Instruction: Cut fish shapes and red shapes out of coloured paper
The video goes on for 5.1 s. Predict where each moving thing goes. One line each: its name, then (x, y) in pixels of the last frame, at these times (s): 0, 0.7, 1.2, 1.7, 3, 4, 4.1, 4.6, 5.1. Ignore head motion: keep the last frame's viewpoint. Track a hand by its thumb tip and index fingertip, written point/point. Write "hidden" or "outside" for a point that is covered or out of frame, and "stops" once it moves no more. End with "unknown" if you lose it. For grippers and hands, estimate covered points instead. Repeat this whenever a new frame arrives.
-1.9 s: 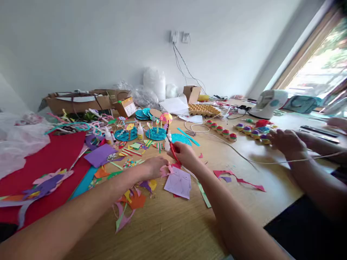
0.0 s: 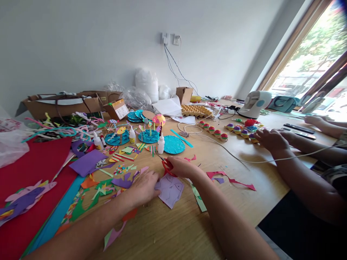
red-handled scissors: (166, 165) (173, 146) (160, 153) (153, 147) (141, 179) (141, 181) stops
lilac paper with fish drawings: (170, 189) (144, 158) (139, 159) (116, 147) (86, 137) (85, 140) (85, 141) (85, 142) (85, 144)
left hand: (158, 193)/(159, 187) (142, 157)/(142, 157) (142, 159)/(140, 153) (130, 161)/(133, 162) (119, 155)/(123, 154) (119, 156)/(122, 155) (119, 155)/(122, 156) (121, 158)/(124, 160) (120, 160)/(125, 161)
right hand: (170, 169)/(168, 169) (160, 151)/(167, 151) (145, 167)/(150, 153) (138, 156)/(147, 151) (131, 178)/(139, 187) (130, 178)/(141, 187) (130, 178)/(142, 187) (131, 179)/(142, 189) (130, 181)/(142, 189)

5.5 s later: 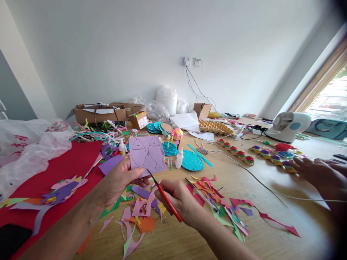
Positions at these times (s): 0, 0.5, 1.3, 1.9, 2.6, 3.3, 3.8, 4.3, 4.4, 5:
left hand: (149, 170)/(151, 172) (149, 169)/(151, 173) (149, 173)/(150, 175) (150, 173)/(150, 177) (151, 172)/(149, 175) (151, 174)/(150, 177) (151, 171)/(151, 174) (149, 167)/(149, 166) (150, 167)/(149, 165) (154, 170)/(153, 169)
right hand: (152, 190)/(166, 202) (153, 192)/(165, 202) (153, 192)/(165, 202) (153, 192)/(164, 202) (152, 193)/(167, 204) (150, 191)/(165, 202) (151, 191)/(167, 202) (151, 191)/(164, 203) (152, 190)/(164, 202) (157, 186)/(157, 203)

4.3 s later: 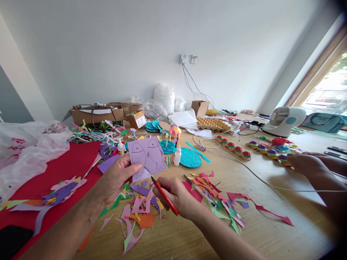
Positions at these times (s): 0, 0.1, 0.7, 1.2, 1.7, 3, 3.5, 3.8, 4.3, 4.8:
left hand: (146, 165)/(146, 163) (147, 164)/(146, 163) (151, 167)/(150, 167) (152, 167)/(150, 168) (152, 167)/(151, 169) (151, 166)/(148, 171) (150, 166)/(149, 170) (151, 166)/(147, 171) (150, 166)/(144, 172) (155, 169)/(144, 179)
right hand: (149, 188)/(162, 199) (149, 187)/(162, 198) (154, 183)/(155, 199) (152, 182)/(155, 198) (153, 182)/(156, 197) (148, 183)/(156, 197) (148, 183)/(156, 197) (147, 188)/(157, 195) (149, 185)/(157, 197) (151, 184)/(158, 197)

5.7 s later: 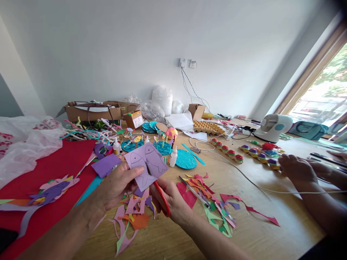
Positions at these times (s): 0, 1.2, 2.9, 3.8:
red-handled scissors: (159, 191) (158, 191) (164, 183) (160, 187)
lilac paper with fish drawings: (145, 164) (144, 168) (136, 164) (143, 175)
left hand: (148, 167)/(142, 172) (148, 167)/(144, 172) (141, 161)/(140, 163) (151, 170)/(152, 170)

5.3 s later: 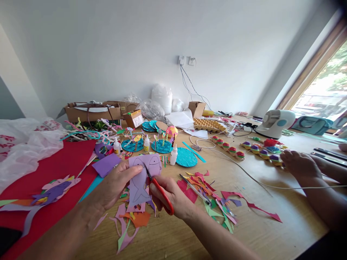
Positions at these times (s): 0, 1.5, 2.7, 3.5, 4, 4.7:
red-handled scissors: (158, 186) (157, 187) (157, 187) (157, 189) (155, 190) (170, 175)
lilac paper with fish drawings: (140, 178) (138, 182) (135, 186) (133, 189) (135, 189) (138, 182)
left hand: (147, 167)/(143, 177) (147, 168)/(145, 178) (147, 168)/(146, 175) (149, 172)/(144, 179) (149, 174)/(149, 176) (148, 168)/(146, 176)
right hand: (145, 182)/(152, 197) (148, 187)/(154, 197) (146, 187)/(156, 197) (145, 186)/(156, 197) (142, 186)/(152, 199) (164, 166)/(165, 183)

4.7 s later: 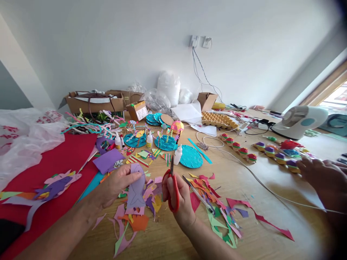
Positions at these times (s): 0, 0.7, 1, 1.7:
red-handled scissors: (172, 184) (167, 180) (164, 181) (157, 150)
lilac paper with fish drawings: (136, 189) (134, 168) (136, 168) (133, 163)
left hand: (148, 175)/(145, 182) (140, 168)/(140, 169) (140, 169)/(141, 170) (134, 168)/(141, 161)
right hand: (166, 175)/(166, 192) (161, 175)/(164, 186) (152, 181)/(162, 184) (141, 159)/(152, 154)

